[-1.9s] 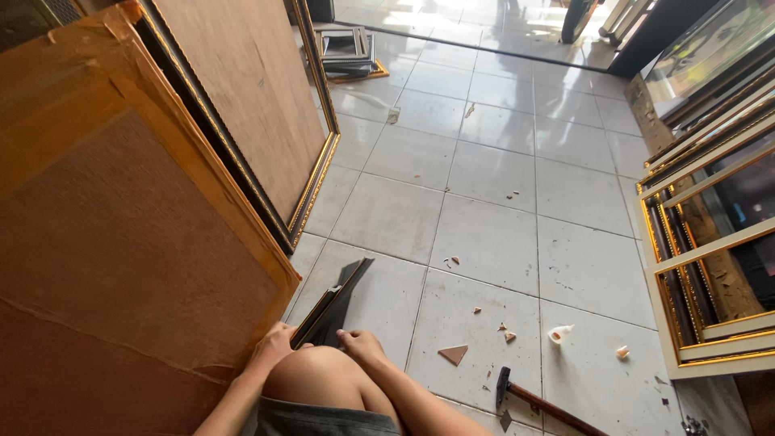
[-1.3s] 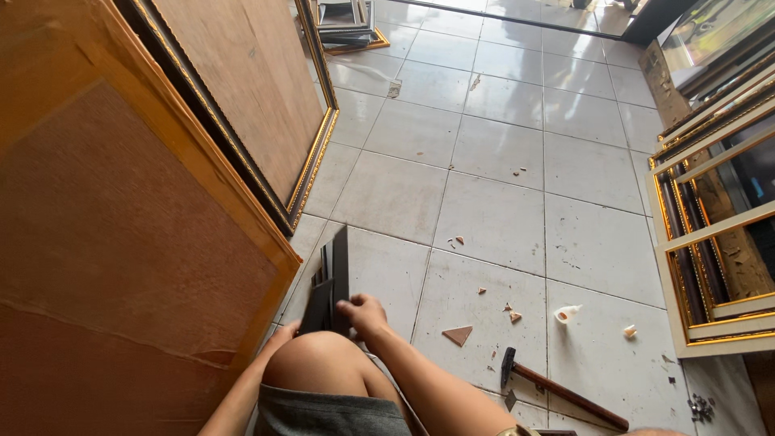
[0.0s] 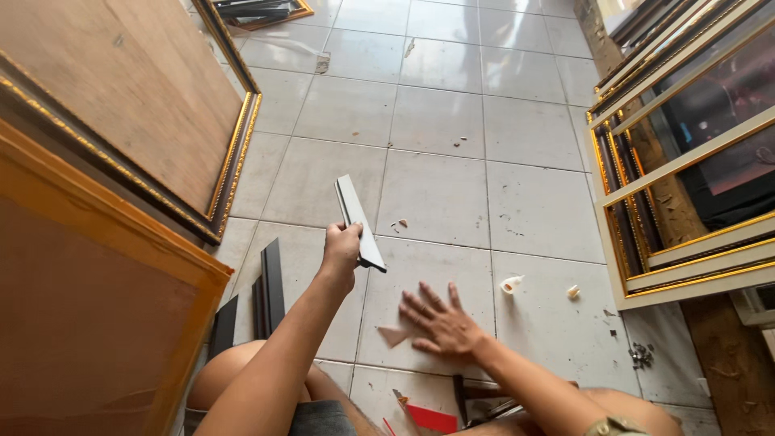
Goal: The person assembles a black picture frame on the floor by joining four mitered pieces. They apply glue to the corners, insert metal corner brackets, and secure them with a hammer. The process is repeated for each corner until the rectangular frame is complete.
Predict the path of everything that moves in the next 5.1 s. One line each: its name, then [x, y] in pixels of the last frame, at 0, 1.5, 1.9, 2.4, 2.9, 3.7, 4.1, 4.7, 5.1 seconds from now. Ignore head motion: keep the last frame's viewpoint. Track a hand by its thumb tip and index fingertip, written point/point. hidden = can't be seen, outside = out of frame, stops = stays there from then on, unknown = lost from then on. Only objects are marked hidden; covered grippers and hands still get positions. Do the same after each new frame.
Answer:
short black mitered frame piece: [360, 223] [475, 247] [480, 241] [473, 243] [465, 240] stops
long black mitered frame piece: [260, 309] [407, 169] [375, 256] [378, 251] [371, 261] stops
left hand: [362, 226]/[355, 228] [369, 199]/[380, 185] [404, 287]/[415, 264] [434, 300]/[437, 290] [439, 305]/[438, 289] [440, 305]/[438, 289] [442, 304]/[440, 289] [443, 305]/[439, 288] [447, 307]/[462, 277]
right hand: [409, 340]/[399, 306] [468, 282]/[466, 283] [476, 285]/[479, 283] [466, 288]/[467, 290] [461, 288]/[462, 293] [458, 284]/[459, 303] stops

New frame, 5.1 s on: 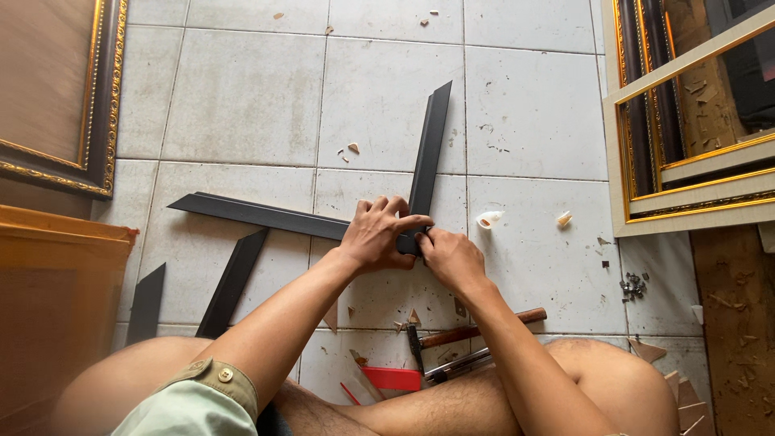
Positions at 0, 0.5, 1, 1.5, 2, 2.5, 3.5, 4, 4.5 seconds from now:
small white glue bottle: [488, 219] [488, 219] [488, 219] [488, 219] [488, 219] [447, 249] [431, 249] stops
left hand: [408, 259]/[427, 221] [409, 260]/[424, 233] stops
right hand: [423, 235]/[426, 249] [418, 233]/[430, 250] [424, 248]/[420, 258] [424, 235]/[431, 258] [508, 237]/[526, 229] [441, 256]/[448, 250] [425, 254]/[430, 244] stops

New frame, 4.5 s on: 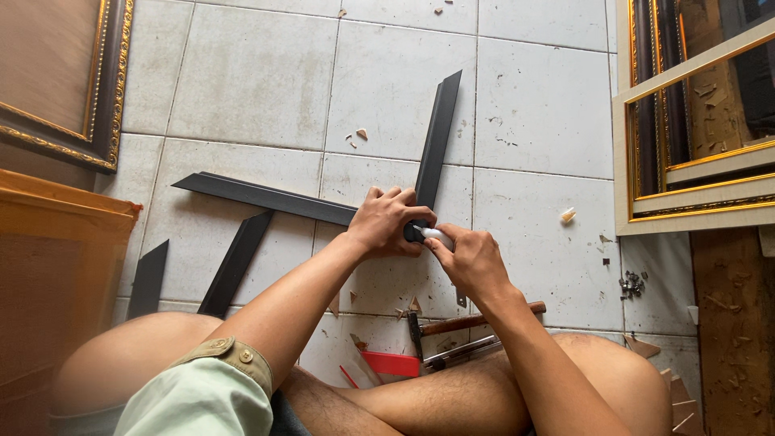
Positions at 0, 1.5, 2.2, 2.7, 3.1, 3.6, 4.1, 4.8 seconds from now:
short black mitered frame piece: [435, 155] [435, 156] [435, 156] [435, 140] [491, 142] [525, 164] [512, 149] [453, 156]
long black mitered frame piece: [295, 205] [297, 205] [300, 207] [301, 187] [319, 176] [337, 159] [351, 143] [315, 172]
small white glue bottle: [437, 237] [509, 195] stops
left hand: [417, 248]/[429, 225] [418, 249]/[430, 226] [418, 247]/[431, 223] [384, 214]/[388, 184] [364, 136]/[393, 92] [381, 129]/[411, 86] [380, 131]/[414, 87] [385, 212]/[402, 193]
right hand: [433, 240]/[435, 232] [501, 199]/[512, 189] [529, 234]/[545, 217] [466, 208]/[463, 169] [464, 166]/[501, 108] [498, 174]/[516, 113] [493, 164]/[506, 108] [450, 188]/[447, 163]

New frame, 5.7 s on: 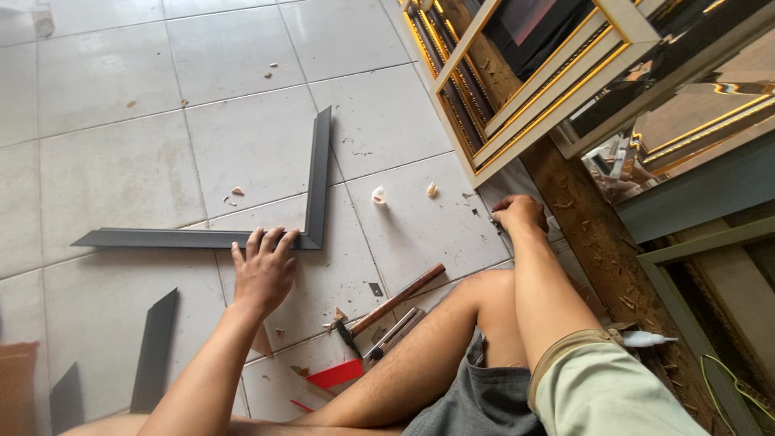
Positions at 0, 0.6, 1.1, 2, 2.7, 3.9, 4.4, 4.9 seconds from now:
long black mitered frame piece: [197, 239] [188, 234] [182, 223] stops
hammer with wooden handle: [385, 308] [385, 308] [385, 308] [385, 308] [334, 228] [329, 252] [329, 252] [381, 244]
small metal corner fastener: hidden [342, 212] [284, 228] [288, 238] hidden hidden hidden hidden
left hand: [292, 264]/[295, 233] [289, 260]/[267, 227] [291, 259]/[276, 229] [291, 263]/[275, 233] [296, 266]/[292, 245] stops
right hand: [496, 219]/[496, 210] [342, 216]/[339, 207] [291, 227]/[276, 217] [333, 267]/[320, 253] [324, 243]/[310, 203] [313, 259]/[288, 236] [310, 257]/[285, 233] [369, 257]/[357, 236]

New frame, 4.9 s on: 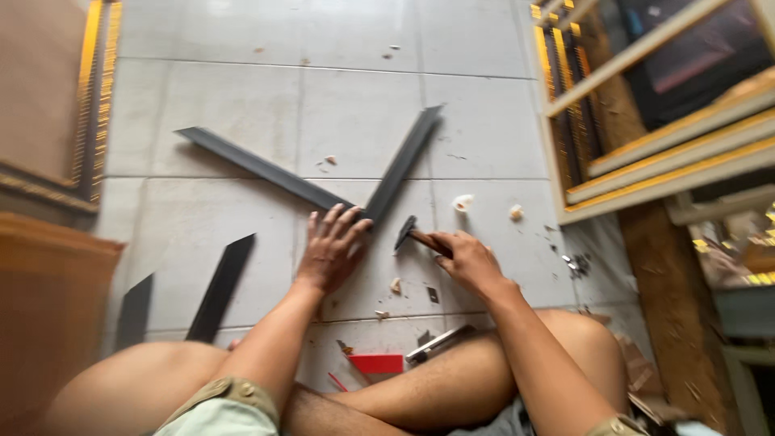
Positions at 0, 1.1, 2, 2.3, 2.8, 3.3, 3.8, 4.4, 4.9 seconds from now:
hammer with wooden handle: [441, 248] [444, 266] [444, 266] [444, 266] [444, 266] [448, 265] [411, 230] stops
small metal corner fastener: hidden [556, 246] [371, 209] [368, 211] [369, 211] [367, 215] hidden hidden hidden
left hand: [362, 246]/[370, 222] [366, 246]/[371, 223] [368, 244]/[373, 225] [367, 244]/[373, 225] [368, 244]/[374, 225] [370, 247]/[376, 226] [371, 250]/[374, 227] [375, 253]/[374, 227] [376, 254]/[372, 224]
right hand: [437, 260]/[430, 235] [565, 253]/[570, 249] [375, 209]/[366, 182] [374, 208]/[367, 179] [374, 209]/[369, 174] [432, 276]/[444, 270] [399, 234]/[390, 202] [393, 233]/[381, 200] [395, 228]/[385, 197]

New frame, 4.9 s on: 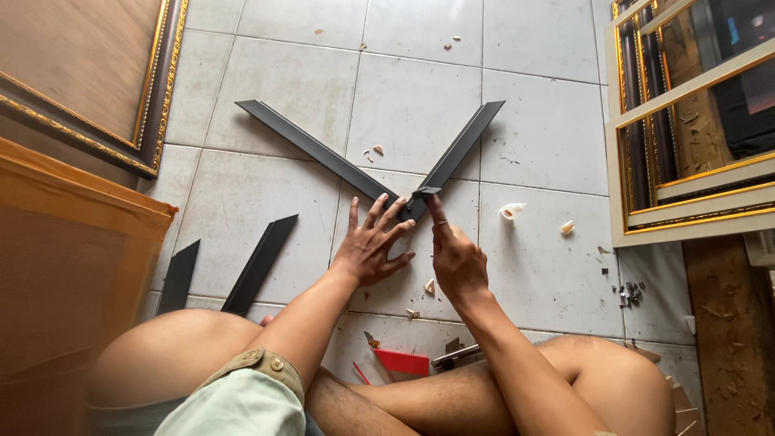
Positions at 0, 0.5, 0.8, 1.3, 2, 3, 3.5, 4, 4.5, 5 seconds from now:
long black mitered frame piece: [259, 265] [259, 265] [259, 265] [259, 265] [259, 265] [267, 249] [317, 232] [313, 226] stops
short black mitered frame piece: [178, 277] [178, 277] [178, 277] [178, 277] [178, 277] [178, 277] [178, 277] [161, 275] [269, 221] [385, 211]
hammer with wooden handle: [443, 230] [439, 233] [436, 238] [437, 235] [434, 237] [486, 283] [470, 291] [464, 291] [471, 303] [490, 316]
left hand: [412, 256]/[412, 225] [413, 257]/[411, 224] [414, 258]/[412, 221] [411, 261]/[410, 223] [412, 261]/[411, 221] [283, 270]/[257, 237] [356, 259]/[384, 251] [236, 248]/[188, 229] [261, 232]/[254, 214] [366, 148]/[360, 136]
right hand: [436, 233]/[430, 199] [432, 234]/[425, 200] [432, 239]/[420, 206] [432, 236]/[419, 202] [432, 238]/[417, 204] [430, 268]/[431, 257] [448, 285]/[442, 280] [445, 287]/[438, 281] [442, 271]/[438, 261] [398, 270]/[395, 270]

